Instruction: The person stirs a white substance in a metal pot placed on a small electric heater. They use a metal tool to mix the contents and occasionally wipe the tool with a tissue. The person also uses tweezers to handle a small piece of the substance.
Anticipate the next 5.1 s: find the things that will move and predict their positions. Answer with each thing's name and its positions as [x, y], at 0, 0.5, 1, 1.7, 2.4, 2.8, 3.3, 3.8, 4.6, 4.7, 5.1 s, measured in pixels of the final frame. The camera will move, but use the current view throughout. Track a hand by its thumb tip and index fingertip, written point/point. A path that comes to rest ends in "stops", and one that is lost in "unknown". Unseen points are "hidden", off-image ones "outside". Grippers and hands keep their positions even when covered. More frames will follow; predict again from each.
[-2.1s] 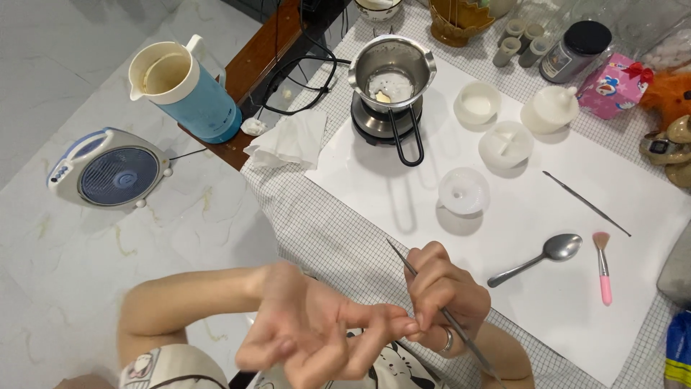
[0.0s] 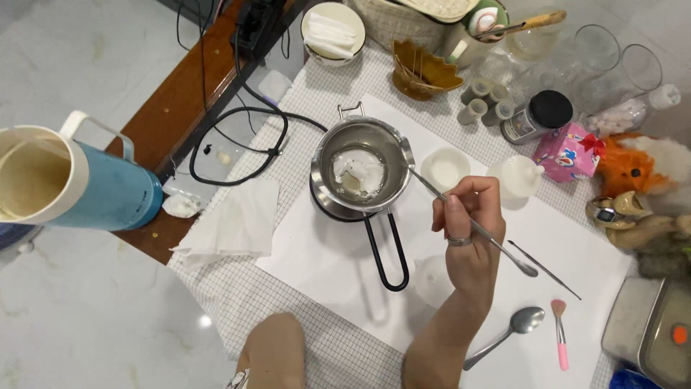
long double-ended metal spatula: [473, 224] [441, 198] [419, 171] [394, 176] [386, 180] [383, 185] [382, 182] [380, 181] [390, 178] [396, 179] [405, 181]
right hand: [454, 194]/[452, 194] [418, 188]/[433, 191] [439, 175]/[424, 171] [415, 183]/[399, 179] [407, 188]/[393, 183] [403, 190]/[388, 188] [400, 191]/[387, 185] [399, 190]/[386, 185] [409, 190]/[395, 182] [412, 188]/[401, 183] [424, 187]/[409, 187]

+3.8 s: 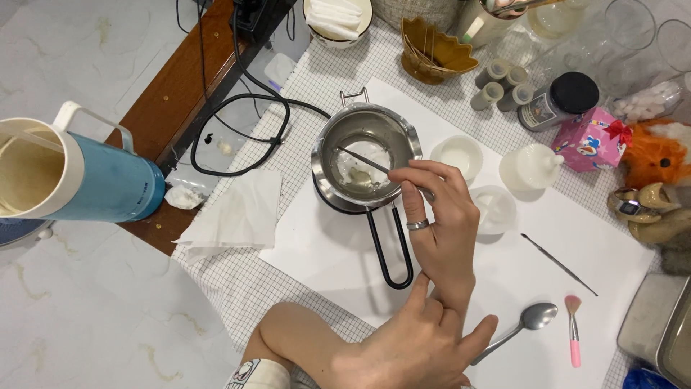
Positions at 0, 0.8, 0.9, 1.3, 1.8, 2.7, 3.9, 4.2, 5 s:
long double-ended metal spatula: [388, 172] [398, 169] [404, 170] [414, 172] [417, 173] [422, 176] [408, 177] [411, 178] [401, 173]
left hand: [459, 374]/[485, 315] [459, 369]/[476, 319] [461, 374]/[489, 318] [474, 368]/[492, 322] [468, 341]/[493, 325] [472, 350]/[494, 327] [472, 368]/[492, 325] [474, 361]/[491, 326] [468, 356]/[488, 327]
right hand: [408, 181]/[393, 176] [419, 181]/[404, 173] [422, 180]/[411, 174] [435, 179]/[419, 178] [437, 179]/[423, 178] [442, 182]/[427, 183] [426, 184]/[413, 184] [428, 184]/[415, 185] [420, 182]/[405, 179]

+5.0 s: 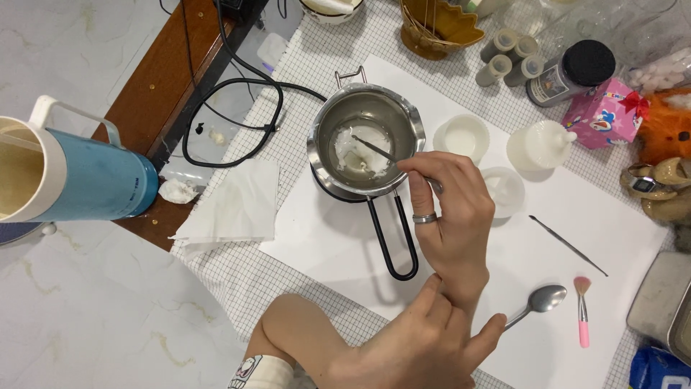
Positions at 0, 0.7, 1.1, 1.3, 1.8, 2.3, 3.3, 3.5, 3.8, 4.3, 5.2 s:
long double-ended metal spatula: [397, 161] [393, 163] [397, 161] [404, 161] [427, 164] [427, 161] [437, 165] [435, 163] [431, 163] [437, 163] [429, 167]
left hand: [472, 349]/[493, 318] [467, 349]/[495, 319] [470, 353]/[495, 318] [473, 348]/[499, 321] [481, 351]/[502, 319] [482, 360]/[504, 321] [478, 348]/[482, 325] [480, 357]/[501, 320] [476, 350]/[501, 320] [471, 342]/[472, 329] [485, 334]/[478, 322]
right hand: [418, 171]/[402, 167] [411, 173]/[398, 170] [413, 171]/[400, 168] [423, 169]/[408, 167] [447, 168]/[433, 171] [446, 165]/[432, 169] [463, 171]/[445, 174] [456, 167]/[442, 170] [452, 168]/[438, 171] [458, 168]/[444, 170] [448, 172]/[435, 174]

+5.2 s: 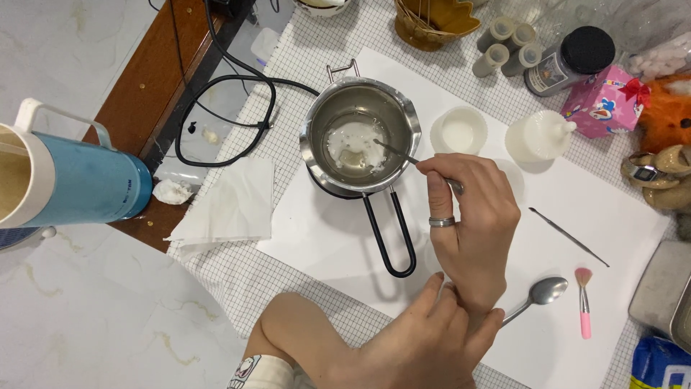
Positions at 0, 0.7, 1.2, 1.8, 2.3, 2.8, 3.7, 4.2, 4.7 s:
long double-ended metal spatula: [419, 164] [408, 165] [397, 164] [393, 169] [390, 169] [395, 168] [392, 166] [391, 162] [384, 169]
left hand: [480, 332]/[473, 320] [474, 346]/[498, 315] [471, 339]/[494, 313] [467, 341]/[493, 311] [463, 328]/[490, 312] [465, 320]/[485, 315] [459, 327]/[486, 317] [464, 342]/[488, 319] [478, 343]/[480, 321]
right hand: [438, 169]/[425, 171] [430, 172]/[414, 171] [416, 173]/[402, 170] [410, 175]/[397, 174] [404, 179]/[392, 178] [411, 178]/[398, 175] [407, 177]/[392, 174] [407, 176]/[391, 171] [396, 182]/[383, 177]

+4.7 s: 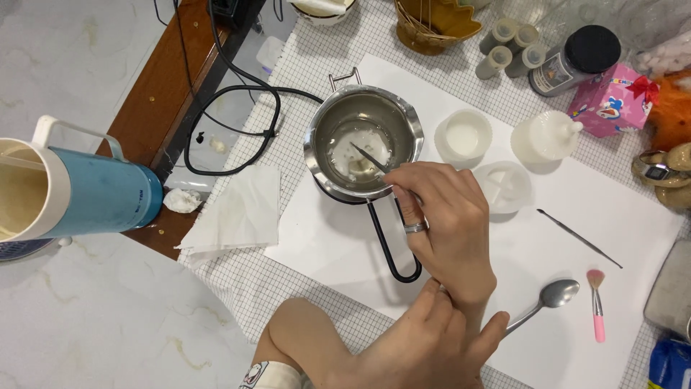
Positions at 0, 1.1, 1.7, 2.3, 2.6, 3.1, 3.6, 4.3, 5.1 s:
long double-ended metal spatula: [388, 172] [391, 168] [509, 166] [608, 239] [623, 274] [618, 281] [596, 277] [611, 277] [610, 285]
left hand: [487, 344]/[489, 322] [481, 348]/[496, 320] [490, 367]/[512, 315] [507, 253]/[497, 242] [543, 307]/[531, 282] [576, 347]/[592, 234] [395, 251]/[585, 173] [534, 288]/[563, 208] [539, 307]/[469, 301]
right hand: [400, 184]/[387, 180] [405, 180]/[391, 175] [598, 181]/[553, 177] outside/[686, 262] outside outside outside/[685, 299] outside outside

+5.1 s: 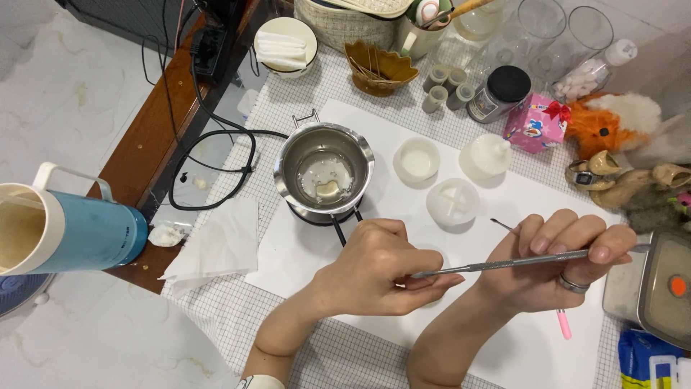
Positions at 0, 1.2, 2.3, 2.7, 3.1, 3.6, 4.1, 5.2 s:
long double-ended metal spatula: [520, 261] [559, 279] [520, 254] [532, 253] [535, 262] [530, 266] [537, 267] [524, 250]
left hand: [457, 277]/[406, 281] [454, 272]/[401, 282] [457, 297]/[414, 287] [461, 295]/[416, 290] [452, 279]/[424, 277] [452, 280]/[421, 281] [449, 273]/[456, 212] [441, 264]/[448, 203]
right hand: [616, 257]/[590, 259] [647, 282]/[616, 272] [613, 245]/[574, 236] [626, 246]/[589, 238] [633, 265]/[593, 252] [628, 263]/[590, 252] [632, 277]/[599, 257] [616, 253]/[576, 242]

